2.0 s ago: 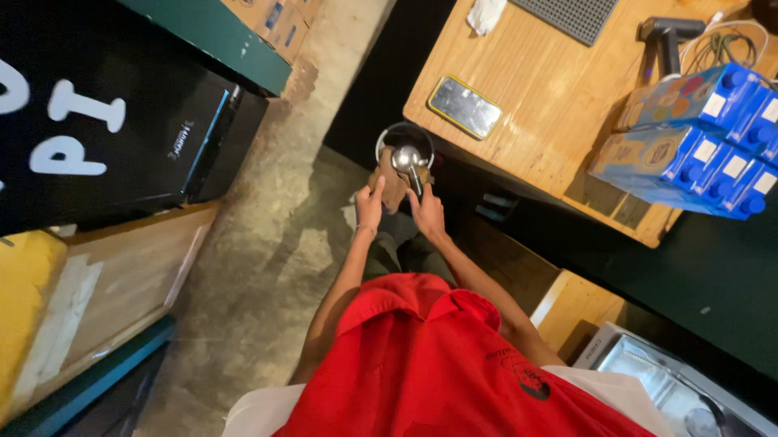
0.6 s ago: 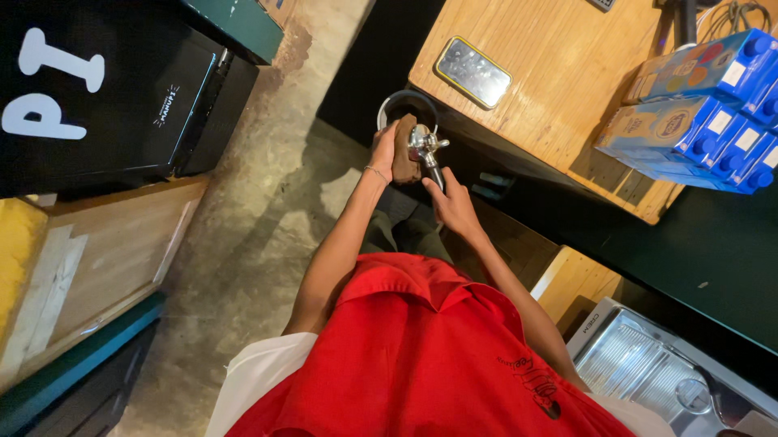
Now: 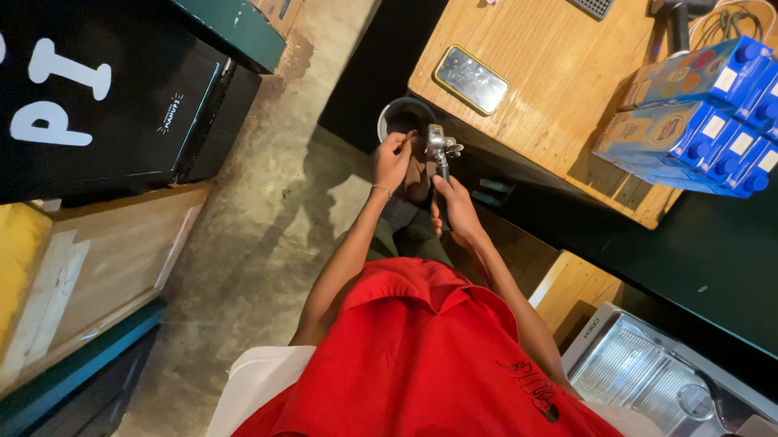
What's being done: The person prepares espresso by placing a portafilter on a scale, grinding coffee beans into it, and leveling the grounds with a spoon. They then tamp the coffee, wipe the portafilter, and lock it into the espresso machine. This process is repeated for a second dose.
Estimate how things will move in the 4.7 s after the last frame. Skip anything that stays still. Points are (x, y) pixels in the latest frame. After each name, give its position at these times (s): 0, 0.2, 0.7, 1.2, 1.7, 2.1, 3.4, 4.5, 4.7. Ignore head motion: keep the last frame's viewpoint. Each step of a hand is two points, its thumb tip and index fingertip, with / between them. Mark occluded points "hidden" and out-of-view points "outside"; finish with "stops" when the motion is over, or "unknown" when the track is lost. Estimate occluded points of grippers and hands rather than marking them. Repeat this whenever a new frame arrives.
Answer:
empty steel portafilter with black handle: (440, 161) (437, 163) (438, 149) (427, 153) (415, 165) (433, 172) outside outside outside
brown cleaning cloth: (416, 168) (414, 155) (412, 169) (396, 156) (396, 148) (398, 150) (409, 188) stops
left hand: (411, 142)/(411, 143) (414, 152)/(419, 148) (418, 155)/(404, 144) (390, 141)/(379, 132) (387, 136)/(378, 120) (393, 139)/(386, 130) (516, 417)/(524, 419) outside outside
right hand: (434, 176)/(434, 190) (433, 174)/(433, 190) (432, 171)/(435, 182) (428, 180)/(438, 179) (418, 185)/(428, 186) (441, 183)/(422, 188) outside outside outside

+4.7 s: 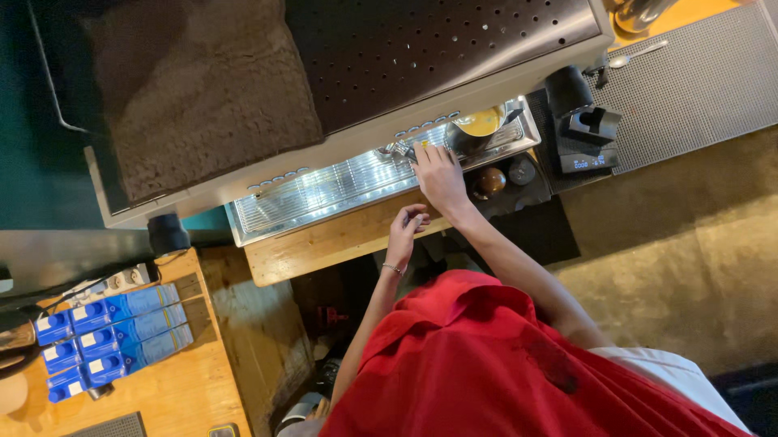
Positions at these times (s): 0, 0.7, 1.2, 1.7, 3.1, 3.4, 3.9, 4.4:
empty steel portafilter with black handle: (410, 153) (450, 162) stops
black-handled portafilter with coffee grounds: hidden hidden outside outside (637, 112) (629, 122) stops
left hand: (421, 216)/(423, 207) (467, 226)/(472, 212) (561, 180)/(569, 166) (609, 118)/(607, 105) (579, 116)/(573, 110) (576, 122)/(576, 118) (579, 113)/(580, 108) (581, 103)/(580, 96)
right hand: (413, 166)/(416, 145) (472, 186)/(467, 177) (607, 150)/(604, 140) (652, 25)/(661, 6) (639, 126)/(647, 132) (638, 129)/(643, 133) (642, 110)/(646, 109) (657, 73)/(655, 69)

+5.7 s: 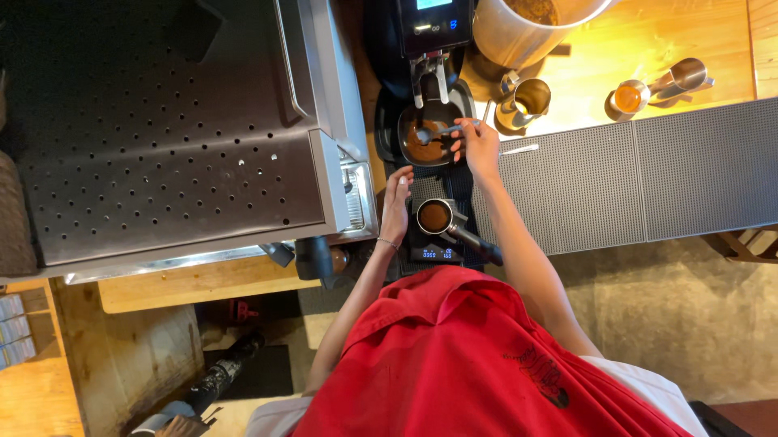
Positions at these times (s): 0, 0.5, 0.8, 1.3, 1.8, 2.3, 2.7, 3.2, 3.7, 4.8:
large metal spoon: (447, 130) (461, 158) (458, 201) (452, 206) (464, 193) (460, 148) (447, 146) (457, 148) (478, 186) (472, 180)
left hand: (403, 179)/(411, 167) (396, 192)/(406, 182) (397, 198)/(406, 186) (396, 201)/(405, 189) (399, 193)/(407, 182) (402, 182)/(409, 172) (401, 179)/(406, 170) (400, 180)/(406, 171) (400, 187)/(406, 178) (401, 196)/(407, 187)
right hand: (466, 121)/(456, 122) (496, 145)/(482, 151) (493, 191)/(481, 197) (490, 205)/(477, 205) (508, 187)/(490, 190) (489, 145)/(477, 146) (470, 140)/(457, 141) (487, 144)/(473, 144) (525, 180)/(508, 182) (517, 184)/(502, 179)

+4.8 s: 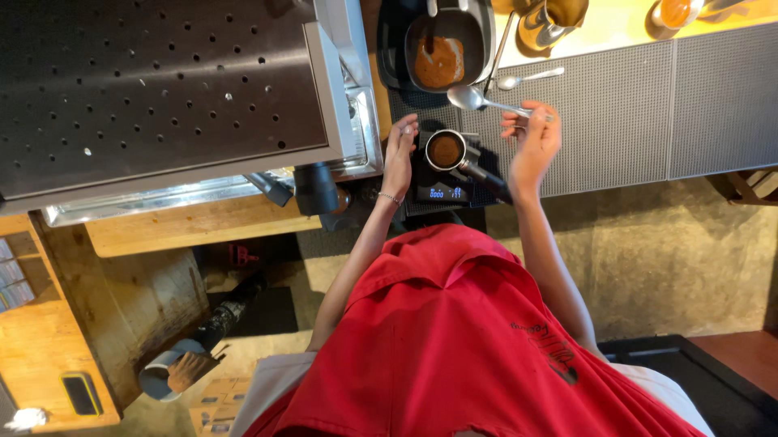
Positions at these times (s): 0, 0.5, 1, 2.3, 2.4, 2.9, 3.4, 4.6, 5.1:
large metal spoon: (494, 104) (467, 69) (462, 72) (485, 143) (483, 142) (470, 90) (456, 78) (476, 96) (481, 151)
right hand: (544, 110)/(526, 106) (495, 73)/(481, 68) (489, 70)/(473, 68) (530, 145)/(508, 144) (527, 144)/(506, 143) (498, 101)/(485, 91) (476, 86)/(463, 77) (518, 99)/(502, 92) (524, 154)/(504, 156)

